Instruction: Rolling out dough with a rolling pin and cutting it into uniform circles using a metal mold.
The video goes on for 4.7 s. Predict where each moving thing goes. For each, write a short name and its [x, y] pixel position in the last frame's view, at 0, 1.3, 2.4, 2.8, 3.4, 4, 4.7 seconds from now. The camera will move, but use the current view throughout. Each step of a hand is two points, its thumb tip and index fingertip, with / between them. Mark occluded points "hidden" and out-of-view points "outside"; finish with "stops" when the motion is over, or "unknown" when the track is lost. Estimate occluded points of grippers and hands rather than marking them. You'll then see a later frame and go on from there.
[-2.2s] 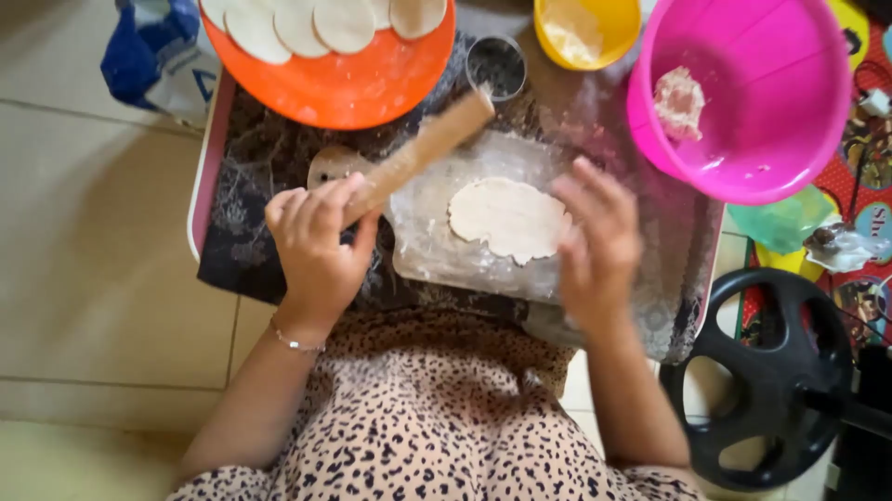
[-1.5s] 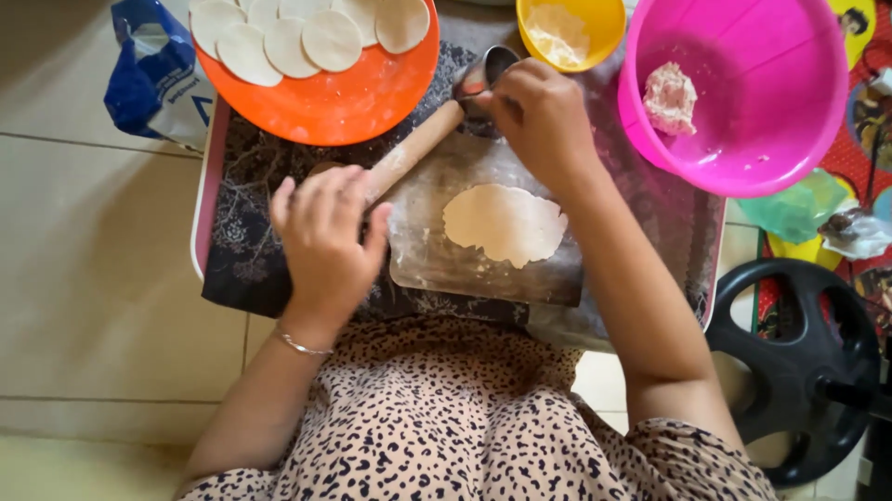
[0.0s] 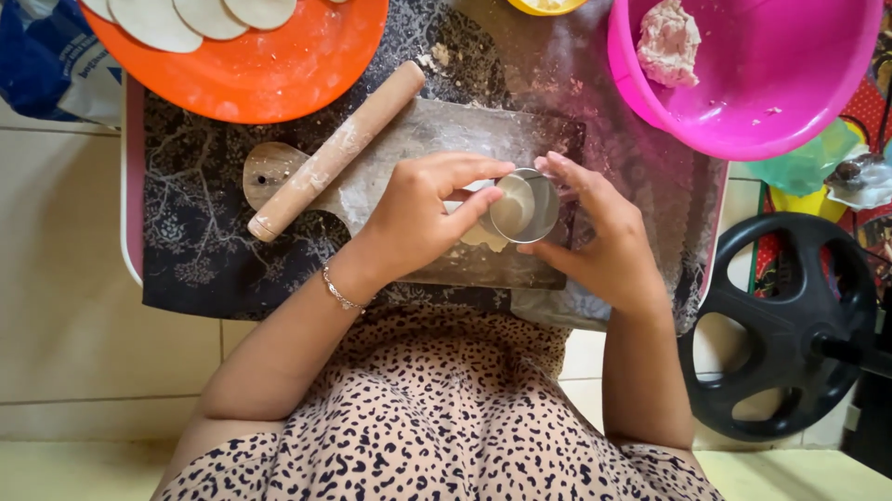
round metal cutter: [523, 205] [504, 218] [495, 211] [573, 195] [475, 224] [523, 231] [588, 200]
dough circle: hidden hidden hidden [540, 199] [444, 213] [473, 212] [198, 35]
left hand: [496, 188]/[510, 163] [294, 187]/[315, 165] [336, 199]/[350, 181] [424, 216]/[435, 197] [424, 185]/[481, 199] [456, 206]/[483, 189] [187, 20]/[184, 3]
right hand: [517, 242]/[552, 157] [475, 216]/[478, 208] [487, 204]/[481, 165] [613, 150]/[615, 110] [449, 289]/[494, 201] [506, 250]/[528, 211] [618, 211]/[615, 174]

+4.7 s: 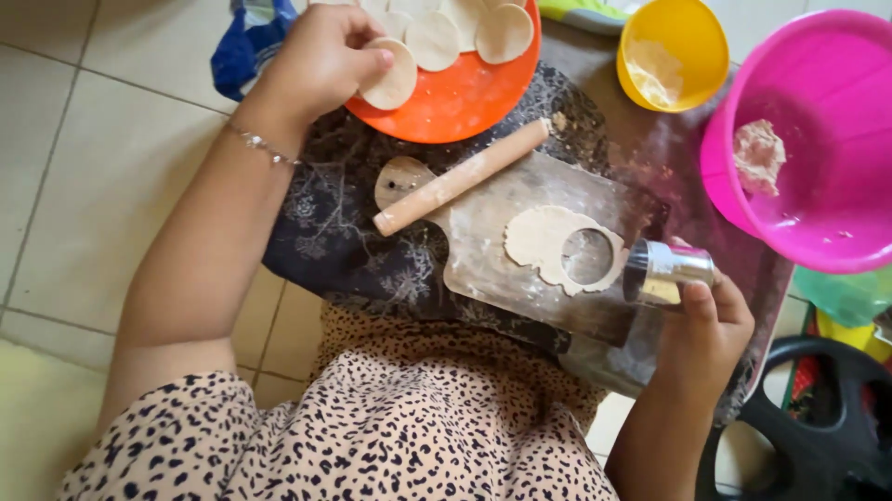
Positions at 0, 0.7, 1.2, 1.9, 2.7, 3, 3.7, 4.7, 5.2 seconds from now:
round metal cutter: [670, 273] [675, 276] [569, 254] [551, 242] [551, 252] stops
dough circle: [386, 72] [370, 77] [374, 85] [380, 97] stops
left hand: [384, 60]/[385, 48] [360, 65]/[350, 48] [388, 82]/[393, 69] [521, 241]/[527, 211] [528, 281]/[553, 212] [528, 279]/[553, 213] [525, 280]/[551, 216] [536, 269]/[553, 223] [534, 270]/[547, 211]
right hand: [696, 289]/[695, 258] [702, 292]/[696, 272] [540, 285]/[577, 231] [546, 276]/[569, 199] [568, 290]/[583, 234] [570, 293]/[580, 235] [568, 295]/[578, 234] [563, 294]/[576, 233] [545, 302]/[573, 211]

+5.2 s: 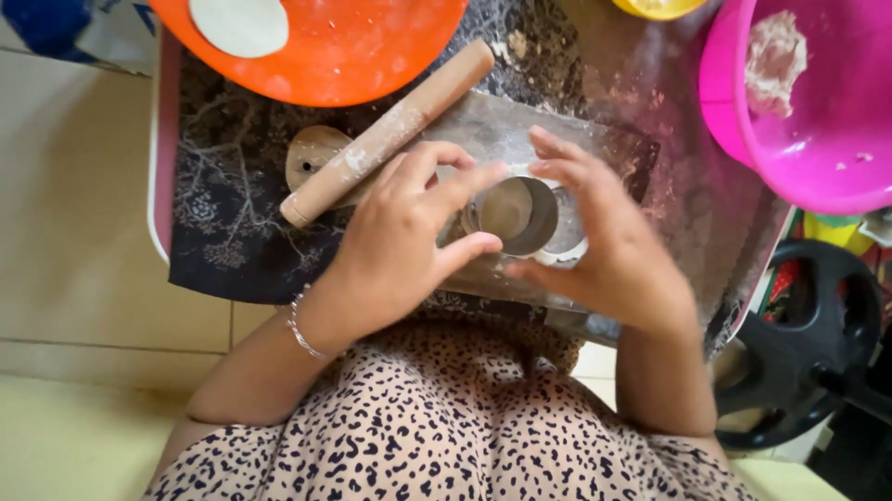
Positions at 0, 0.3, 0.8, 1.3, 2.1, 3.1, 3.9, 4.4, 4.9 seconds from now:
round metal cutter: [513, 214] [504, 215] [508, 213] [504, 214] [644, 205] [653, 224] [646, 220] stops
dough circle: hidden hidden hidden hidden [506, 205] [502, 204] [504, 208] [490, 196] [398, 114]
left hand: [492, 239]/[501, 164] [427, 208]/[407, 154] [357, 195]/[335, 159] [376, 203]/[351, 165] [506, 220]/[501, 155] [504, 221]/[489, 173] [494, 186]/[505, 161] [501, 203]/[504, 159] [375, 95]/[382, 80]
right hand: [509, 273]/[534, 164] [474, 244]/[488, 173] [481, 236]/[489, 206] [478, 223]/[482, 199] [644, 227]/[702, 158] [626, 245]/[698, 182] [616, 241]/[691, 178] [617, 240]/[690, 179] [621, 237]/[696, 173]

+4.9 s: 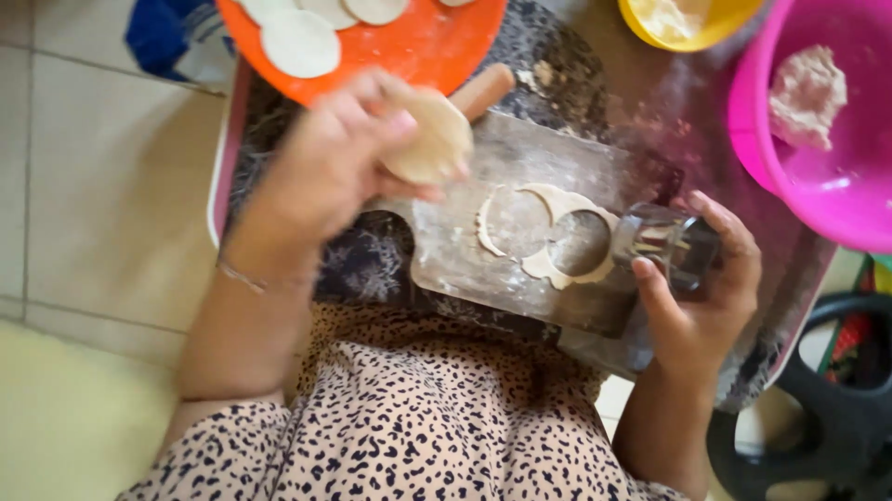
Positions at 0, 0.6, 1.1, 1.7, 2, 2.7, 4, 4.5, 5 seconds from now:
round metal cutter: [666, 246] [657, 238] [661, 238] [683, 236] [667, 164] [567, 52] stops
rolled dough sheet: [549, 234] [549, 234] [549, 234] [549, 234] [549, 234] [549, 234] [541, 239] [526, 233] [485, 224]
dough circle: [425, 136] [359, 18] [352, 17] [345, 13] stops
left hand: [407, 120]/[416, 109] [349, 3]/outside outside outside outside [474, 248]/[465, 204] [511, 236]/[528, 217] [499, 251]/[527, 222] [450, 210]/[468, 195]
right hand: [637, 266]/[711, 206] [631, 256]/[695, 196] [632, 255]/[702, 198] [660, 256]/[742, 202] [681, 162]/[712, 94] [614, 201]/[665, 125] [553, 261]/[546, 238] [555, 238]/[545, 217] [485, 259]/[476, 243]

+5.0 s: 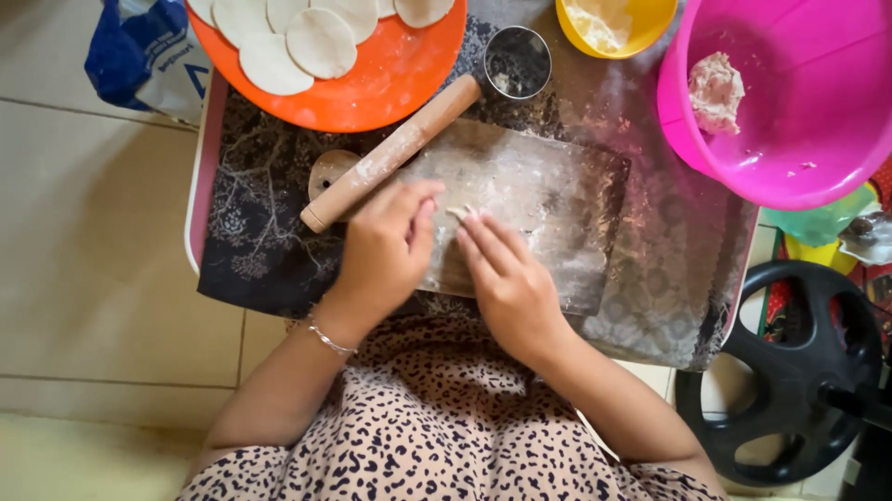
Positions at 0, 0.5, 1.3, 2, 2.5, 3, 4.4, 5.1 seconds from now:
rolled dough sheet: [461, 216] [478, 219] [473, 233] [490, 222] [482, 193] [541, 212] [547, 201] [547, 201]
large dough lump: [715, 92] [715, 92] [715, 92] [715, 92] [715, 92] [715, 92] [695, 104] [692, 106]
left hand: [431, 204]/[445, 189] [432, 208]/[446, 185] [435, 211]/[447, 183] [433, 210]/[451, 185] [433, 209]/[449, 186] [429, 211]/[447, 189] [416, 225]/[425, 206] [412, 229]/[418, 209]
right hand: [465, 247]/[456, 233] [484, 218]/[475, 212] [471, 242]/[462, 237] [498, 247]/[485, 230] [463, 232]/[463, 211] [559, 213]/[551, 167] [714, 95]/[726, 125] [697, 98]/[710, 120]

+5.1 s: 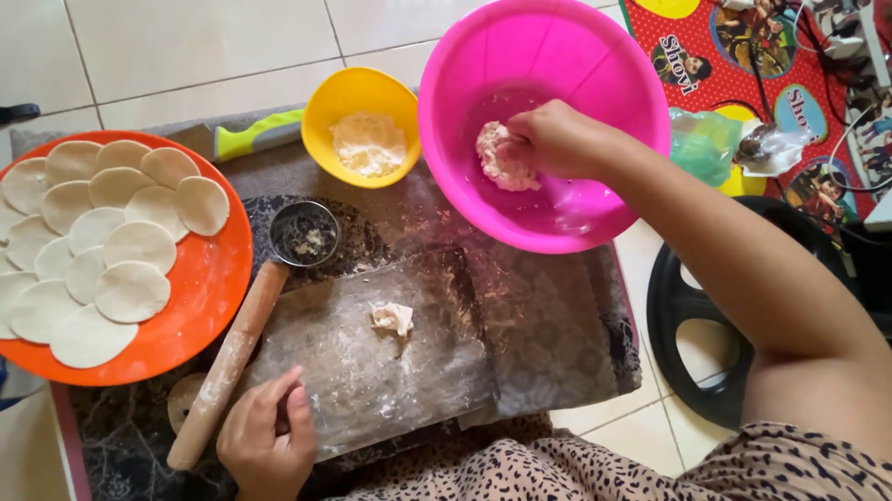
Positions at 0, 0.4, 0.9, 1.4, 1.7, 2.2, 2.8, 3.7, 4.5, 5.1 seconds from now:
large dough lump: [507, 156] [510, 155] [518, 158] [515, 165] [512, 167] [506, 155] [521, 170] stops
small dough piece: hidden hidden hidden hidden hidden [540, 129] [494, 242] [410, 303] [395, 318] [398, 323]
left hand: [298, 392]/[294, 373] [297, 394]/[295, 376] [299, 392]/[297, 374] [300, 391]/[296, 374] [297, 393]/[295, 374] [297, 395]/[294, 376] [300, 393]/[297, 374] [421, 371]/[393, 313] [392, 360]/[380, 336] [388, 336]/[385, 330]
right hand: [501, 154]/[523, 164] [504, 146]/[527, 145] [523, 144]/[513, 142] [535, 151]/[530, 147] [535, 168]/[536, 169] [538, 149]/[528, 132] [483, 263]/[466, 251] [421, 313]/[421, 291] [403, 335]/[399, 323] [405, 343]/[401, 308]

